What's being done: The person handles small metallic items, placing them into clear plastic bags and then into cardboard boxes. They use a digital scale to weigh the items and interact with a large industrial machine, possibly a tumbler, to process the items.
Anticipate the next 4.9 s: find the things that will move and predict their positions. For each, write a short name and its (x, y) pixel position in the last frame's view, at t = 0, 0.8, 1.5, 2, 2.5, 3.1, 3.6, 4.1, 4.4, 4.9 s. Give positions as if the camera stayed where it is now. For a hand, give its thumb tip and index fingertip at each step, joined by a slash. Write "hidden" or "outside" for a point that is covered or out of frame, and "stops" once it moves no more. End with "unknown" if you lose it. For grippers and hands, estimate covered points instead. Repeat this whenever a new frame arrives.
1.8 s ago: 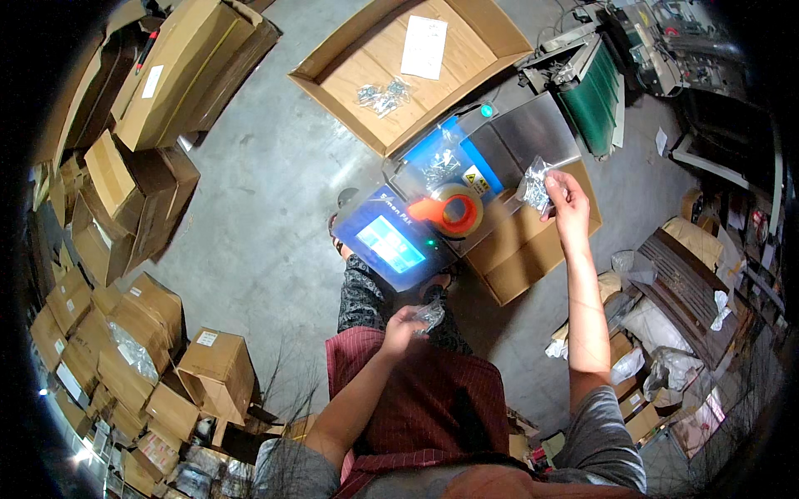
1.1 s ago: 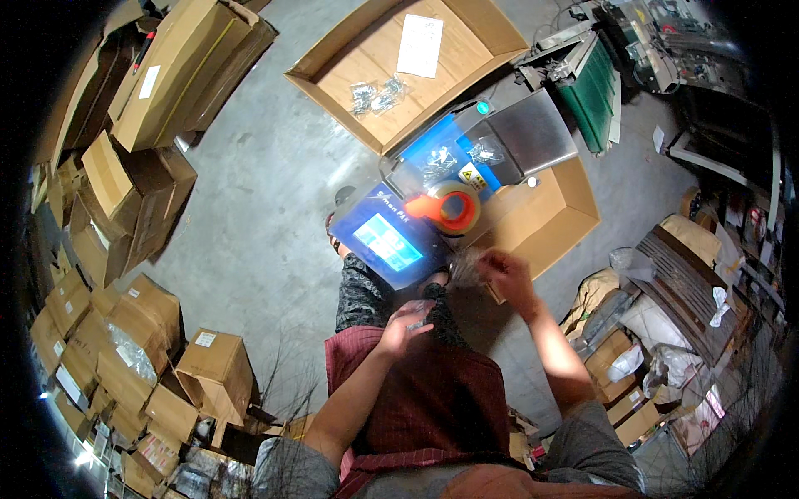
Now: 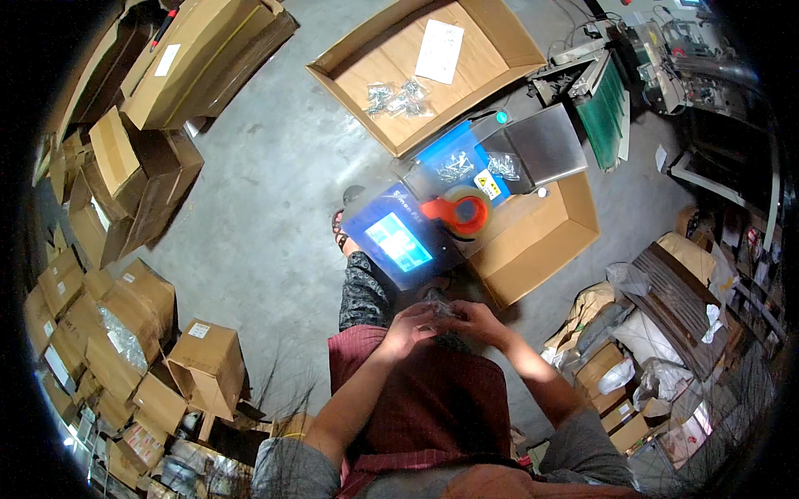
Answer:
small sealed bag of screws: (436, 306) (543, 183) (525, 175) hidden hidden (557, 210) (498, 159) (498, 159) (498, 159) hidden
left hand: (428, 313)/(434, 304) (411, 312)/(415, 304) (410, 310)/(413, 304) (416, 319)/(417, 314) (434, 309)/(437, 306) (417, 319)/(416, 313) (403, 311)/(398, 304) (405, 311)/(403, 304) (411, 313)/(407, 306) (409, 317)/(406, 309)
right hand: (450, 318)/(450, 306) (553, 195)/(556, 185) (544, 185)/(545, 178) (527, 240)/(530, 229) (491, 231)/(497, 224) (546, 219)/(547, 209) (516, 216)/(519, 208) (524, 210)/(520, 213) (521, 213)/(516, 208) (527, 226)/(527, 220)

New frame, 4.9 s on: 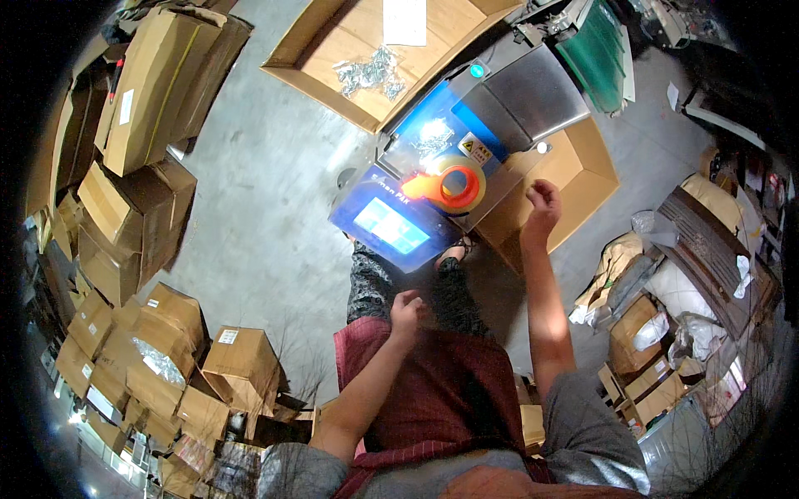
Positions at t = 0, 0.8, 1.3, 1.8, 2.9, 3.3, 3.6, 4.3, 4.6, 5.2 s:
orange tape dispenser with tape roll: (451, 186) (474, 185) (484, 274) (397, 431) (271, 482) outside hidden hidden hidden hidden
clear plastic bag of screws: (434, 137) (375, 136) (374, 409) (396, 445) (366, 454) (356, 494) outside (554, 461) (526, 467) (355, 489)
left hand: (419, 298)/(416, 290) (371, 141)/(368, 144) (364, 406)/(362, 403) (389, 444)/(389, 441) (368, 456)/(373, 452) (368, 491)/(367, 485) outside (565, 448)/(564, 443) (522, 454)/(522, 448) (280, 468)/(286, 462)
right hand: (534, 190)/(534, 182) (478, 213)/(475, 197) (497, 260)/(502, 238) (424, 363)/(426, 354) (274, 456)/(272, 457) (358, 498)/(361, 493) outside (563, 455)/(560, 455) (527, 463)/(528, 457) (289, 497)/(287, 494)

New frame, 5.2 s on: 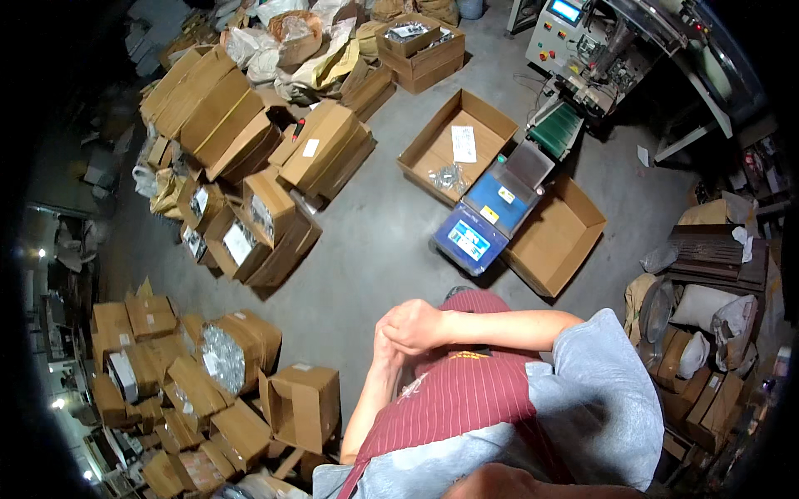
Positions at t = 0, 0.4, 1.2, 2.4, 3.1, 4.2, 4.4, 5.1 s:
clear plastic bag of screws: (463, 270) (353, 187) hidden (564, 27) (560, 27) stops
left hand: (396, 315)/(402, 310) (348, 170)/(348, 170) (370, 46)/(379, 48) (436, 10)/(436, 7) (450, 7)/(454, 6) stops
right hand: (393, 338)/(394, 332) (349, 174)/(349, 167) (356, 38)/(358, 38) (562, 25)/(574, 24) (555, 25)/(565, 25) stops

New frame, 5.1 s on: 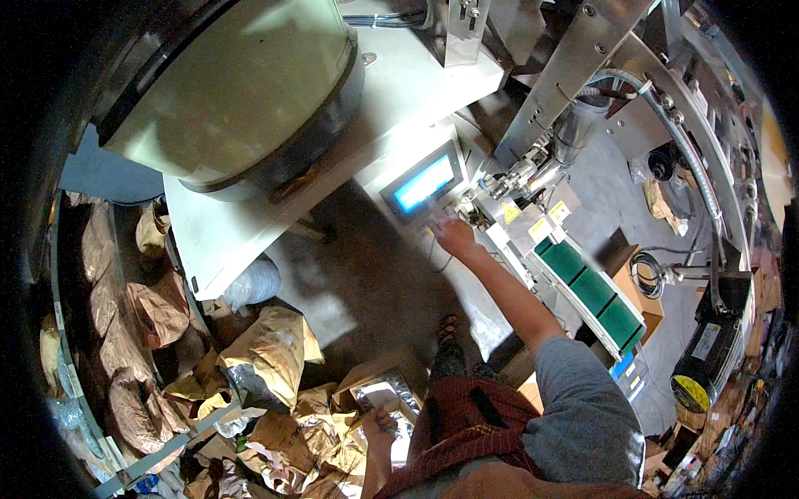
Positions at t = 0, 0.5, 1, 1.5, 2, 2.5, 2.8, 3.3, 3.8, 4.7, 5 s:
clear plastic bag of screws: (441, 220) (442, 218) (443, 377) (577, 476) hidden hidden hidden hidden hidden (717, 144) (683, 63)
left hand: (373, 408)/(377, 409) (375, 407)/(377, 410) (434, 364)/(446, 360) (591, 459)/(593, 461) outside (660, 472)/(658, 478) (687, 443)/(686, 448) (709, 388)/(711, 389) (728, 305)/(731, 304) (721, 137)/(708, 127) (690, 63)/(677, 56)
right hand: (430, 226)/(430, 198) (433, 221)/(435, 196) (454, 378)/(453, 376) (570, 485)/(587, 475) outside (659, 485)/(659, 485) (687, 454)/(686, 455) (717, 406)/(719, 405) (750, 326)/(751, 326) (717, 139)/(712, 140) (684, 66)/(675, 56)

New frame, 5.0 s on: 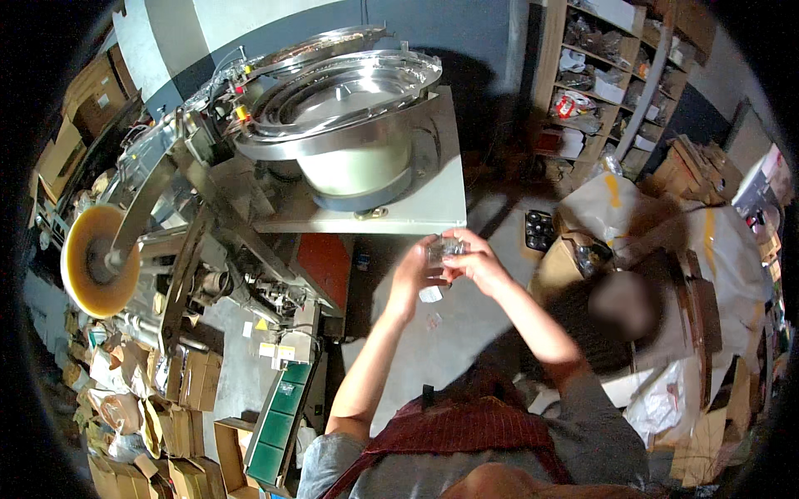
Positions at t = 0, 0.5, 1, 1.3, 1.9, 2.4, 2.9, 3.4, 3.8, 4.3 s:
clear plastic bag of screws: (441, 253) (431, 195) (430, 199) (430, 194) (429, 183) (440, 167) (494, 165) (586, 246) hidden hidden
left hand: (422, 249)/(433, 238) (430, 212)/(413, 197) (437, 222)/(424, 210) (439, 229)/(421, 215) (426, 209)/(416, 203) (416, 195)/(422, 199) (460, 209)/(458, 193) (485, 217)/(488, 204) (510, 222)/(509, 219) (471, 243)/(475, 243)
right hand: (447, 260)/(443, 239) (444, 195)/(418, 175) (445, 194)/(424, 189) (447, 194)/(424, 191) (437, 181)/(421, 171) (448, 159)/(444, 163) (520, 168)/(508, 170) (592, 254)/(593, 248) (479, 187)/(472, 182) (434, 178)/(431, 176)

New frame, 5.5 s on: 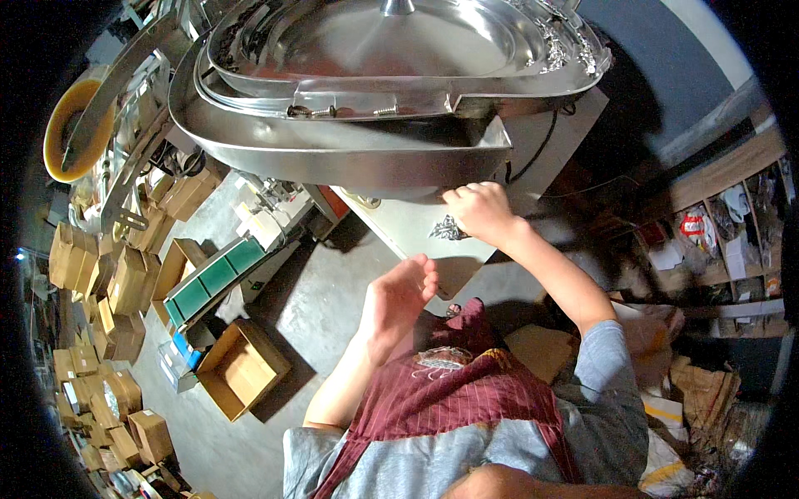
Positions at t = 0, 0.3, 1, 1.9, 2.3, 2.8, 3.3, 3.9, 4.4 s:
handful of loose silver screws: (449, 228) (449, 228) (449, 228) (451, 279) (448, 278) (452, 266) (446, 270) (450, 263) (447, 263)
left hand: (405, 262)/(423, 260) (422, 276)/(445, 271) (432, 263)/(454, 259) (435, 259)/(458, 255) (435, 259)/(457, 255) (438, 256)/(463, 251) (431, 252)/(462, 249) (430, 244)/(464, 232) (421, 241)/(461, 229)
right hand: (452, 203)/(455, 201) (480, 222)/(489, 218) (477, 219)/(476, 210) (487, 229)/(482, 220) (475, 222)/(473, 215) (477, 235)/(475, 225) (481, 231)/(478, 223) (466, 272)/(470, 265) (465, 269)/(468, 264)

